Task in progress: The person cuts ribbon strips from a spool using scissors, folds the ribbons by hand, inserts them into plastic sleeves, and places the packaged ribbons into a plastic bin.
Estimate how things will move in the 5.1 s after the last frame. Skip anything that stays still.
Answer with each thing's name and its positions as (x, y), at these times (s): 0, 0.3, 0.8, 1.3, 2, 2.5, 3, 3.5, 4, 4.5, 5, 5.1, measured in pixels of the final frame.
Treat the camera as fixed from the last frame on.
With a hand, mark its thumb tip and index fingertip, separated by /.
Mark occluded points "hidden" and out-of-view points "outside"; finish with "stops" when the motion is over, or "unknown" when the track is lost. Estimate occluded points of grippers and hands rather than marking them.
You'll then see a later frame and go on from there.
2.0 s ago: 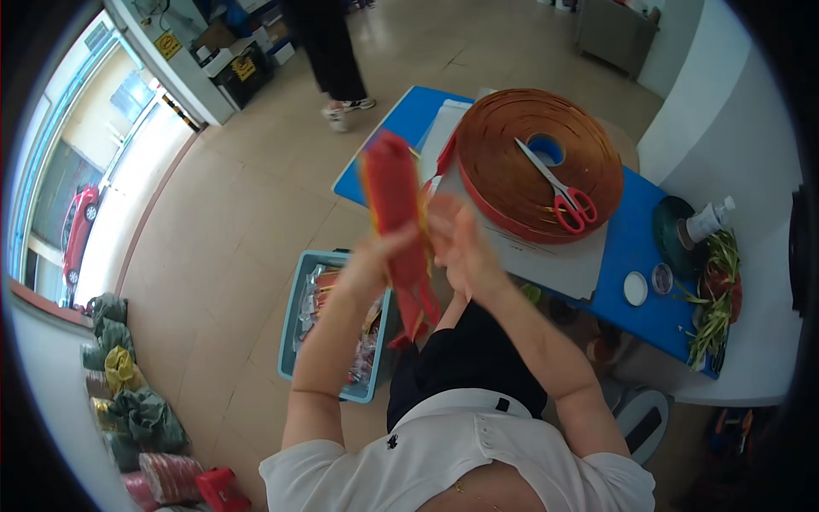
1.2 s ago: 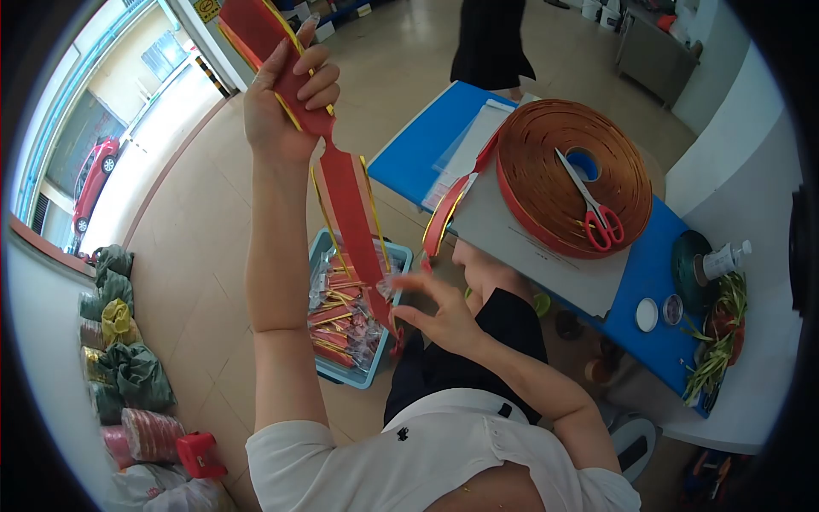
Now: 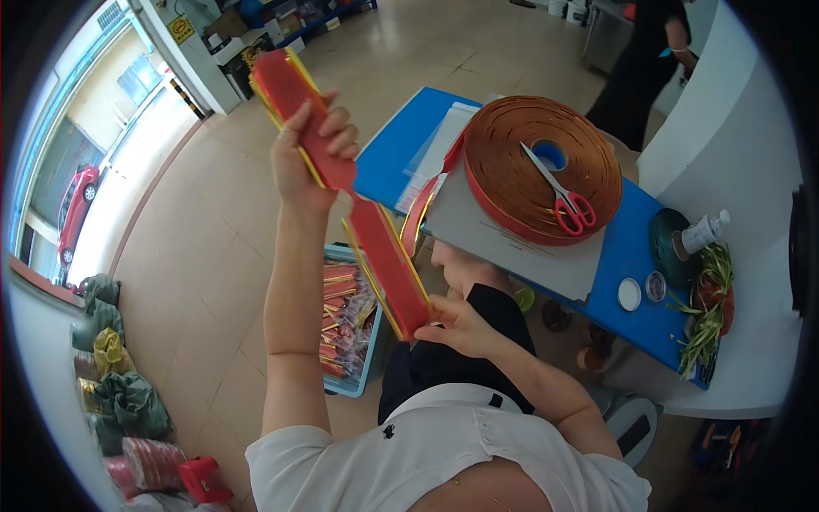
folded red ribbon with gold edges: (307, 125) (300, 179) (493, 299) (294, 342) (365, 353) (340, 372) (299, 360) (229, 364) (216, 91) (257, 101) (307, 37) (315, 28)
left hand: (308, 108)/(338, 96) (299, 158)/(325, 145) (486, 331)/(525, 290) (295, 331)/(308, 319) (367, 348)/(371, 344) (343, 360)/(344, 356) (306, 354)/(313, 354) (239, 361)/(250, 362) (219, 96)/(221, 98) (273, 89)/(278, 91) (309, 40)/(309, 41) (326, 27)/(325, 28)
right hand: (420, 329)/(408, 301) (456, 362)/(452, 347) (517, 232)/(518, 224) (571, 253)/(565, 247) (546, 313)/(545, 315) (504, 264)/(505, 266) (428, 216)/(430, 211) (364, 96)/(363, 95) (471, 63)/(481, 65) (372, 80)/(382, 86) (411, 12)/(412, 14) (408, 30)/(410, 34)

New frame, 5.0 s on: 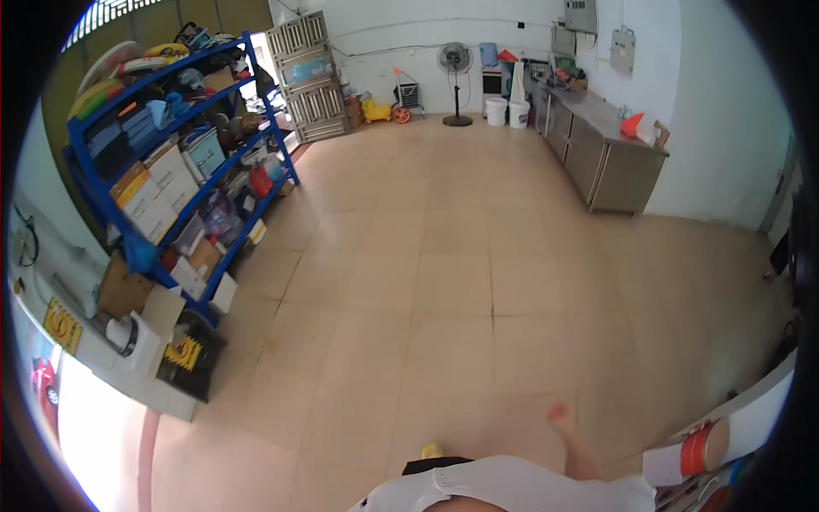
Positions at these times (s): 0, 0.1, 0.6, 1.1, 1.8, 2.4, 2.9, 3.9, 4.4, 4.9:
folded red ribbon with gold edges: (338, 478) (330, 443) (343, 245) (327, 211) (336, 133) (341, 103) (345, 96) (351, 83) (370, 81) (356, 84)
left hand: (343, 478)/(350, 486) (344, 427)/(349, 437) (350, 248)/(357, 250) (328, 211)/(332, 210) (341, 150)/(345, 149) (344, 103)/(345, 104) (332, 90)/(333, 91) (347, 83)/(347, 89) (368, 82)/(367, 84) (355, 84)/(353, 86)
right hand: (552, 415)/(551, 414) (535, 428)/(536, 428) (496, 252)/(497, 254) (455, 214)/(456, 218) (404, 105)/(405, 107) (400, 103)/(402, 105) (352, 70)/(353, 71) (320, 64)/(318, 64) (325, 81)/(323, 83) (335, 106)/(334, 109)

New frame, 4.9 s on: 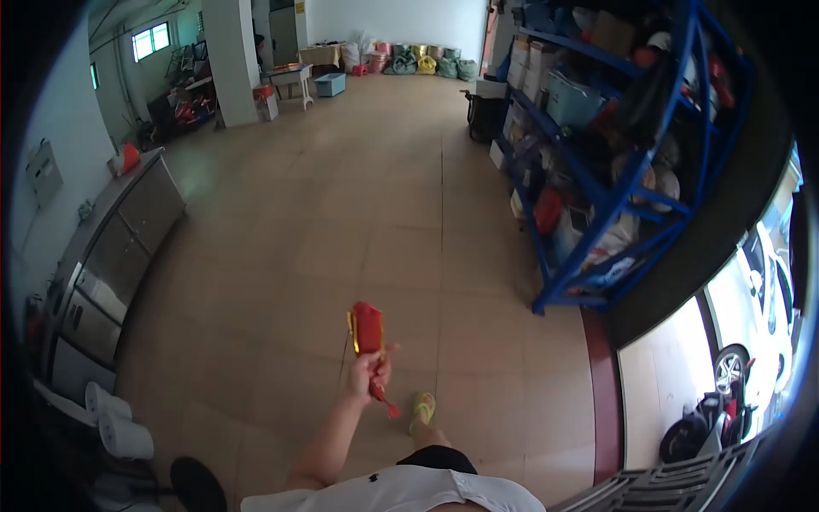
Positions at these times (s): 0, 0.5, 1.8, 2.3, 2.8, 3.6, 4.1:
folded red ribbon with gold edges: (369, 343) (365, 131) (380, 47) (380, 37) stops
left hand: (375, 352)/(393, 347) (369, 134)/(380, 141) (380, 48)/(383, 50) (379, 36)/(383, 36) (378, 35)/(379, 35) (347, 57)/(347, 58) (348, 49)/(348, 50)
right hand: (527, 450)/(530, 447) (391, 114)/(383, 102) (386, 41)/(385, 41) (384, 33)/(383, 33) (383, 29)/(382, 31) (368, 37)/(368, 38) (373, 37)/(372, 38)

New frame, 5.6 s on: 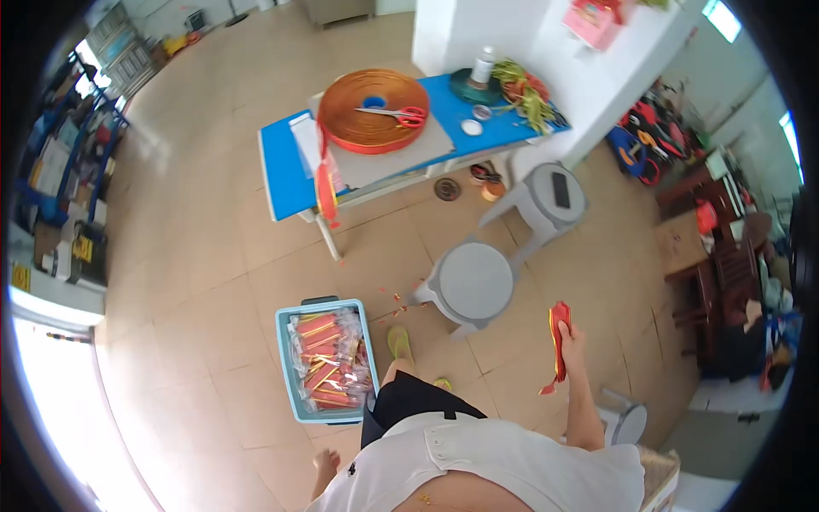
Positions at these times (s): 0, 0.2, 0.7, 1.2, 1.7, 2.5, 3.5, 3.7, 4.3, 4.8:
folded red ribbon with gold edges: (561, 339) (541, 296) (456, 166) (443, 145) (465, 159) (418, 146) (440, 266) (439, 268) (449, 182) (449, 164)
clear plastic sleeve: hidden hidden hidden hidden hidden (412, 182) (422, 291) (436, 293) (441, 207) (427, 177)
clear plastic sleeve: hidden hidden hidden hidden hidden (423, 220) hidden hidden (297, 195) (304, 148)
left hand: (332, 438)/(334, 440) (349, 423)/(352, 426) (374, 342)/(377, 347) (319, 252)/(327, 257) (313, 155)/(311, 152) (396, 182)/(381, 173) (371, 282)/(371, 280) (417, 321)/(418, 324) (290, 186)/(283, 176) (301, 142)/(273, 141)
right hand: (562, 326)/(558, 331) (540, 278)/(534, 285) (449, 153)/(448, 161) (435, 139)/(434, 142) (457, 152)/(453, 153) (412, 137)/(403, 138) (438, 274)/(441, 280) (438, 275)/(441, 280) (441, 182)/(436, 188) (442, 160)/(440, 167)

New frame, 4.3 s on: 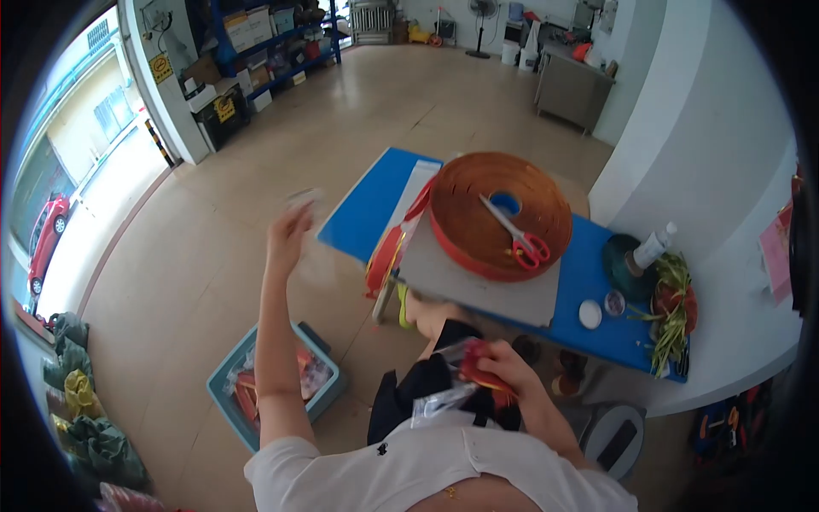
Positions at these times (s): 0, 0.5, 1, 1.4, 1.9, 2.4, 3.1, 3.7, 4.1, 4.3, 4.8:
folded red ribbon with gold edges: (486, 371) (516, 345) (503, 335) (496, 273) (492, 306) (504, 320) (498, 327) (496, 328) (495, 324) (494, 322) (488, 320)
clear plastic sleeve: (445, 390) (477, 339) (464, 332) (478, 247) (448, 260) (438, 263) (452, 269) (462, 264) (467, 270) (470, 269) (470, 283)
clear plastic sleeve: (307, 230) (406, 195) (415, 192) hidden hidden hidden hidden hidden hidden hidden hidden
left hand: (307, 215)/(310, 197) (407, 188)/(384, 165) (409, 175)/(406, 173) (460, 274)/(465, 278) (460, 279)/(468, 285) (455, 272)/(462, 276) (448, 260)/(456, 264) (461, 255)/(470, 263) (466, 261)/(475, 273) (485, 275)/(484, 261) (483, 290)/(474, 267)
right hand: (475, 363)/(467, 363) (511, 334)/(503, 340) (496, 328)/(488, 325) (494, 264)/(489, 256) (488, 291)/(480, 287) (502, 304)/(497, 302) (498, 310)/(487, 310) (494, 307)/(483, 311) (491, 305)/(480, 311) (490, 301)/(479, 308) (487, 307)/(505, 277)

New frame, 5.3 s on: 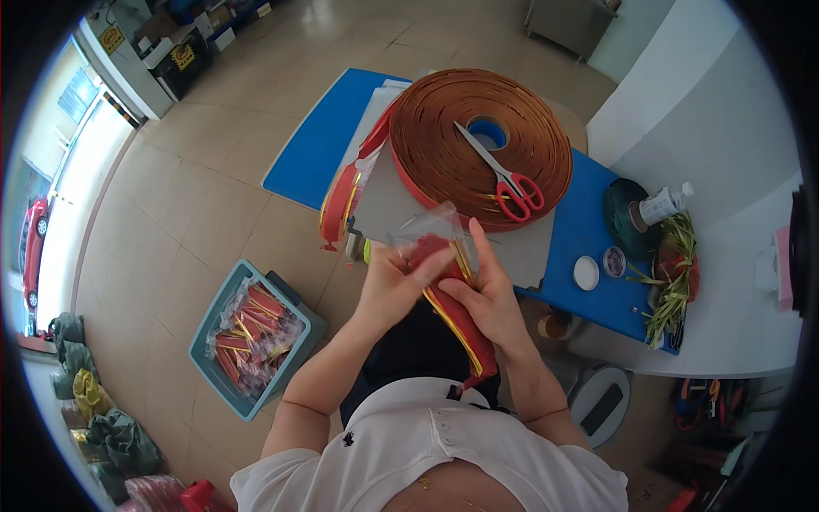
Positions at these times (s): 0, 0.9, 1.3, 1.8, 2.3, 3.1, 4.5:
folded red ribbon with gold edges: (454, 301) (422, 231) (393, 218) (363, 226) (361, 220) (303, 241) (284, 329)
clear plastic sleeve: (433, 243) (409, 196) (382, 189) (331, 201) (305, 196) (283, 235) (286, 324)
left hand: (449, 261)/(454, 258) (441, 244)/(441, 229) (384, 178)/(415, 172) (349, 201)/(379, 182) (390, 229)/(393, 181) (333, 243)/(349, 227) (315, 320)/(311, 319)
right hand: (445, 281)/(477, 221) (442, 267)/(428, 271) (454, 280)/(438, 267) (440, 274)/(435, 255) (428, 260)/(425, 253) (394, 273)/(396, 265) (484, 303)/(482, 298)

